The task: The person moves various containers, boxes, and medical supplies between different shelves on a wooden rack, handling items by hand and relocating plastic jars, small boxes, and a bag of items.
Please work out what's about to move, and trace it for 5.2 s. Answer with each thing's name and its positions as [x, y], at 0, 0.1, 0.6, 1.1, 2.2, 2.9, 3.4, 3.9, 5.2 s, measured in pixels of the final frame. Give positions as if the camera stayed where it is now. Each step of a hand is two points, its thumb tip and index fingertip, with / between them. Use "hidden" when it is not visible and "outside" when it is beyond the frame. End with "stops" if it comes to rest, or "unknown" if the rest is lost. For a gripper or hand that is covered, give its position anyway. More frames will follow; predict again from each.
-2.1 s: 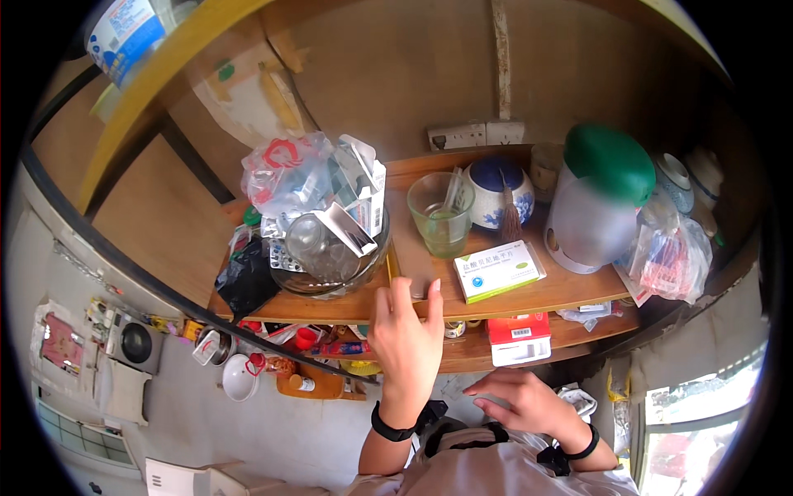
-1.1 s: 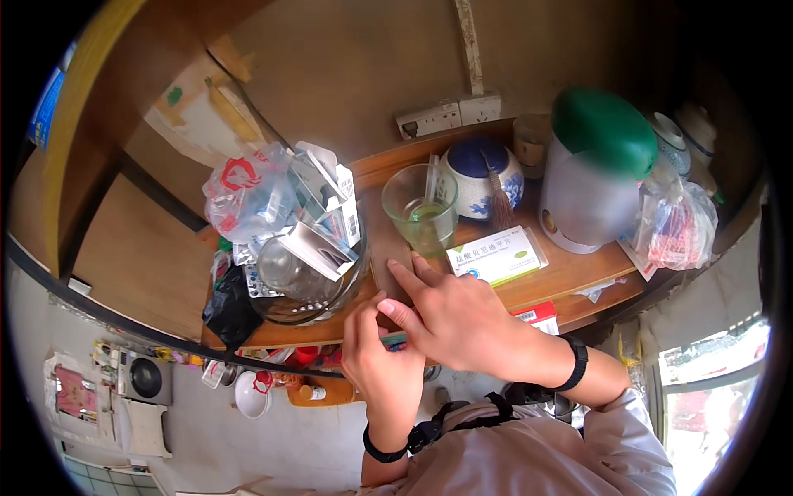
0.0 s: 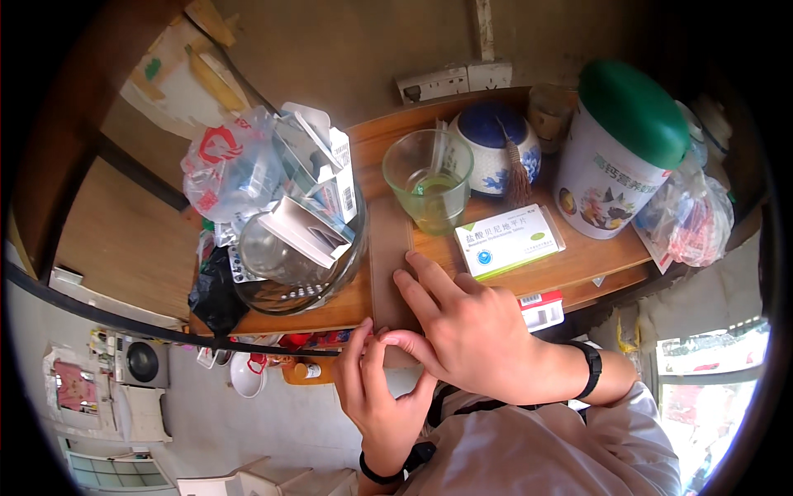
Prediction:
brown case with yellow edge: [390, 279] [391, 277] [393, 260] [388, 235] [394, 222] [395, 223] [390, 246] stops
green glass cup: [429, 181] [429, 181] [429, 181] [429, 181] [446, 148] [433, 180] [428, 189] stops
white and green medicine box: [508, 242] [508, 242] [508, 242] [508, 242] [508, 242] [508, 242] [508, 242] [520, 229] [538, 233]
clear plastic bag of red and white medicine packs: [689, 217] [689, 217] [689, 217] [689, 217] [689, 217] [689, 217] [689, 217] [689, 217] [709, 219]
left hand: [414, 351]/[380, 329] [418, 352]/[383, 327] [414, 314]/[378, 287] [414, 275]/[405, 272] [424, 269]/[416, 270] [429, 269]/[416, 270] [424, 283]/[404, 267] [484, 270]/[483, 256] [647, 243]/[682, 206]
right hand: [395, 331]/[412, 270] [396, 328]/[413, 270] [424, 366]/[437, 323] [449, 220]/[397, 129] [476, 165]/[385, 49] [450, 203]/[376, 109] [487, 178]/[463, 80] [611, 280]/[624, 261] [619, 362]/[623, 348]

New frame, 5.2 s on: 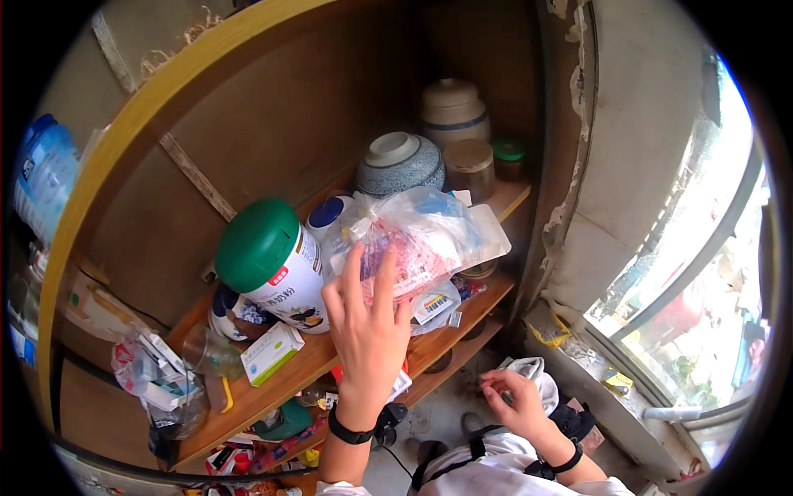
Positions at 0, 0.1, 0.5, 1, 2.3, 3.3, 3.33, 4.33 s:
clear plastic bag of red and white medicine packs: [403, 244] [406, 245] [404, 239] [383, 171] [424, 213] [413, 228] [416, 225] [357, 191]
blue and white medicine box: [486, 236] [486, 236] [486, 236] [486, 236] [486, 236] [402, 273] [404, 271] [425, 247]
left hand: [397, 297]/[387, 250] [398, 291]/[381, 243] [379, 282]/[364, 233] [330, 214]/[323, 181] [418, 258]/[376, 208] [468, 334]/[463, 313] [466, 345]/[465, 330] [343, 230]/[326, 199]
right hand: [486, 388]/[484, 374] [495, 386]/[492, 374] [486, 389]/[482, 377] [483, 391]/[479, 379] [483, 368]/[479, 354] [479, 211]/[471, 192] [479, 208]/[474, 191] [489, 235]/[475, 228]

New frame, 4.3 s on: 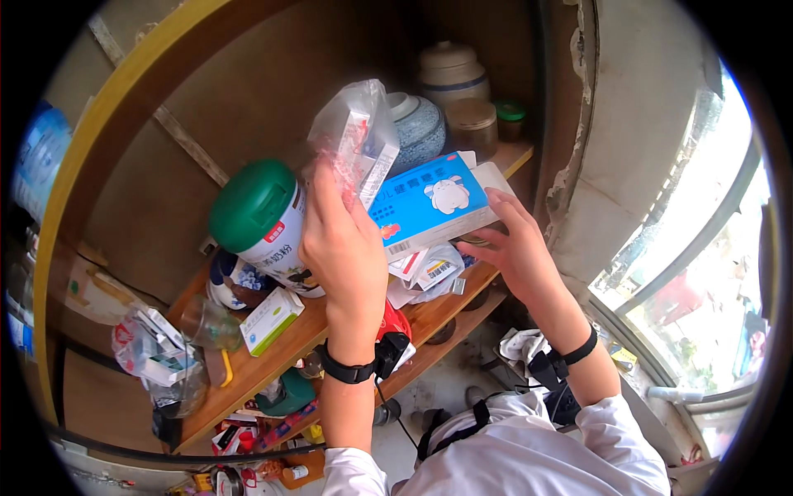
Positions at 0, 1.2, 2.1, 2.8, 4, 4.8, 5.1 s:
clear plastic bag of red and white medicine packs: [356, 140] [434, 185] [497, 186] [515, 191] [430, 186] [432, 161] [431, 155]
blue and white medicine box: [428, 205] [489, 224] [448, 213] [461, 215] [391, 232] [442, 219] [442, 219]
left hand: [343, 185]/[325, 154] [445, 226]/[438, 184] [539, 253]/[553, 214] [558, 252]/[574, 215] [441, 245]/[468, 196] [423, 199]/[420, 152] [413, 190]/[413, 145]
right hand: [493, 192]/[479, 188] [537, 193]/[519, 189] [575, 208]/[542, 200] [595, 206]/[550, 189] [489, 182]/[480, 198] [511, 186]/[501, 186] [491, 191]/[466, 207]

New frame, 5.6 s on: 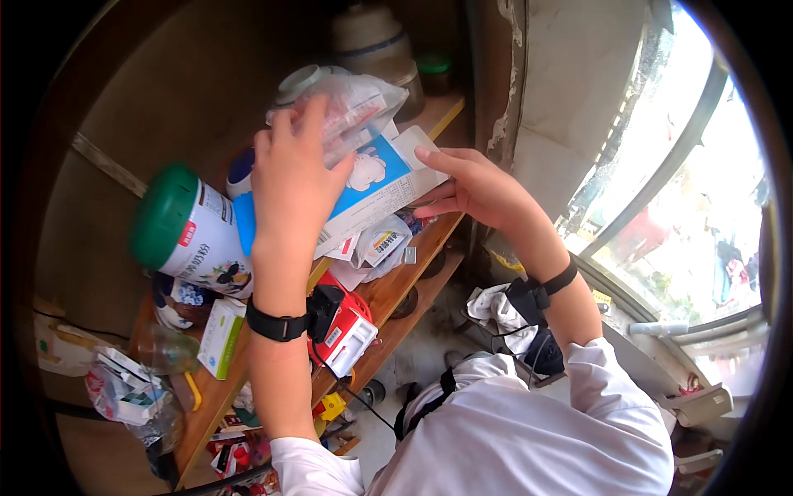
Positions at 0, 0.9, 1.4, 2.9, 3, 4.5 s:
clear plastic bag of red and white medicine packs: [347, 112] [352, 148] [241, 245] [420, 274] [426, 258] hidden
blue and white medicine box: [365, 188] [394, 193] [462, 213] [418, 198] [418, 198] hidden
red carton with white flap: [344, 322] [344, 322] [344, 322] [344, 322] [344, 322] [336, 337]
left hand: [341, 152]/[325, 100] [339, 189]/[324, 138] [296, 276]/[194, 280] [394, 313]/[397, 305] [393, 316]/[396, 308] [352, 364]/[325, 353]
right hand: [417, 145]/[407, 166] [426, 174]/[415, 182] [528, 231]/[514, 222] [433, 275]/[430, 258] [436, 251]/[434, 239] [373, 336]/[362, 299]

